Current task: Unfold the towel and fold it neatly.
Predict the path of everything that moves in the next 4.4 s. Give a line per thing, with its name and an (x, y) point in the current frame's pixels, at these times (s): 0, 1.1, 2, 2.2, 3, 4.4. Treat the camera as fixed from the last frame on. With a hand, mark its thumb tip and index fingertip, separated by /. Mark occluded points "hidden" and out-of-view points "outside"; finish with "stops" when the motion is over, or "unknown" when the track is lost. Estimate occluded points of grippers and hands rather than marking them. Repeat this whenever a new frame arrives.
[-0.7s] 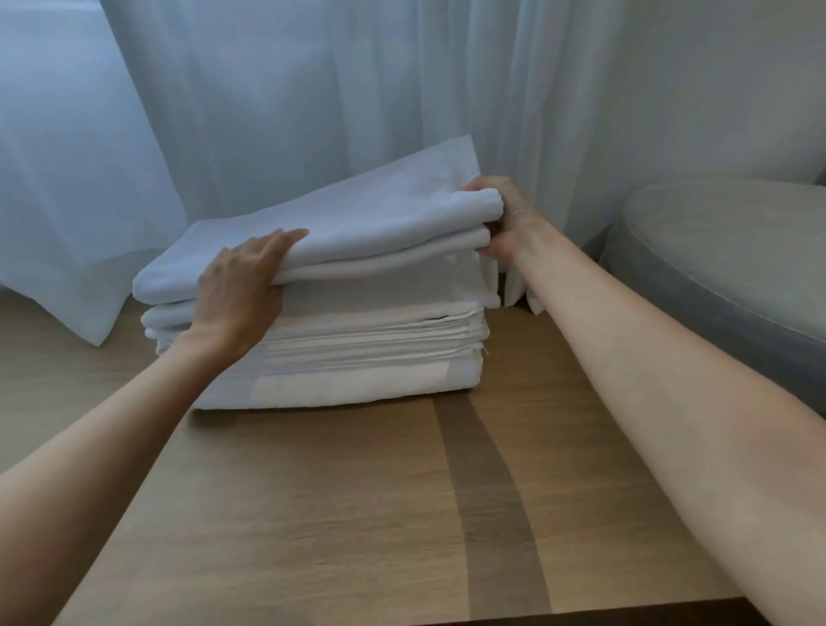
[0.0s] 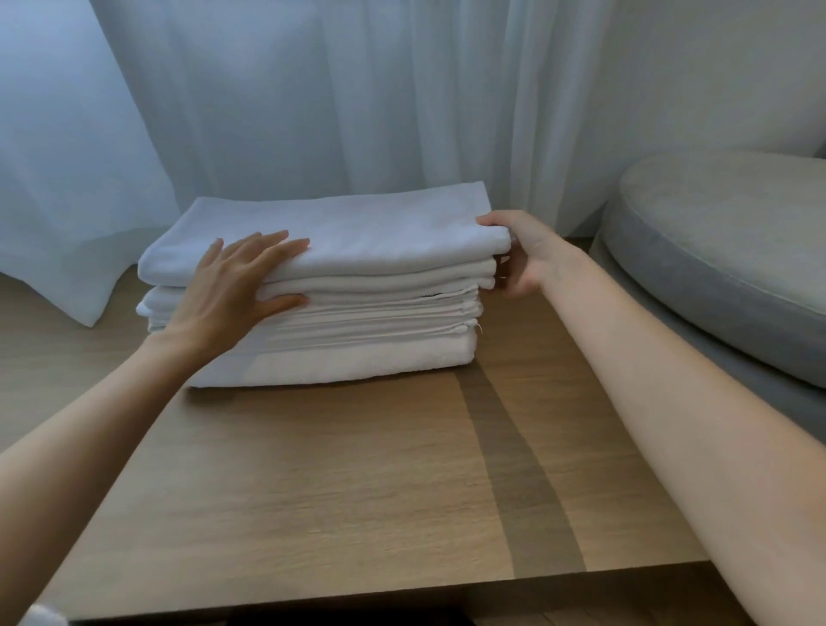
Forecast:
folded white towel: (329, 241) (318, 242) (311, 248) (314, 247) (311, 255) (293, 247)
stack of folded white towels: (329, 336) (329, 336) (329, 336) (329, 336) (329, 336) (301, 329)
left hand: (303, 298)/(302, 241) (212, 294)/(242, 239) (190, 302)/(229, 243) (203, 309)/(232, 242) (284, 232)/(260, 216) (450, 284)/(444, 225)
right hand: (470, 229)/(471, 241) (449, 224)/(462, 235) (444, 234)/(448, 238) (463, 230)/(467, 221) (392, 227)/(403, 209) (449, 288)/(429, 285)

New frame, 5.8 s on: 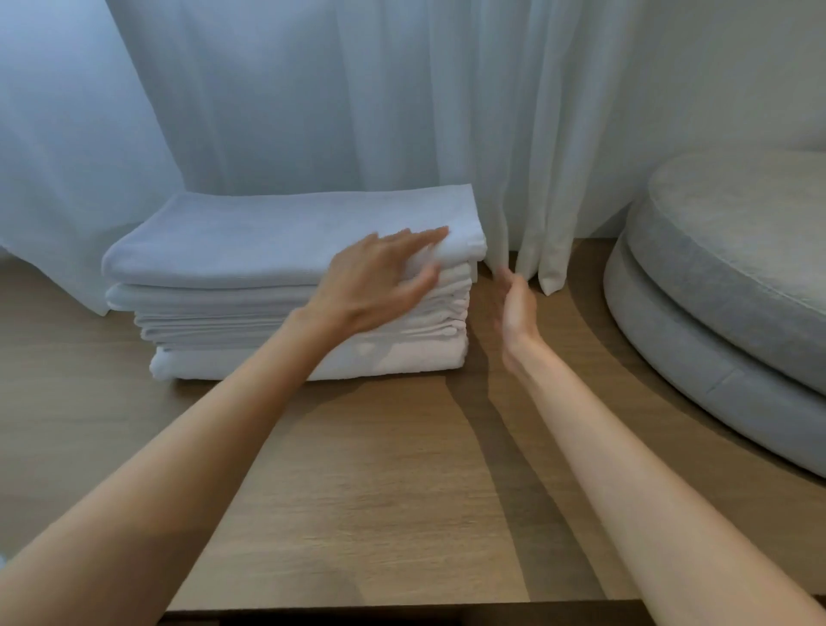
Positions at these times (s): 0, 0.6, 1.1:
left hand: (435, 259)/(443, 220) (284, 234)/(261, 217) (297, 265)/(299, 236)
right hand: (508, 275)/(496, 268) (410, 235)/(413, 215) (424, 258)/(419, 235)

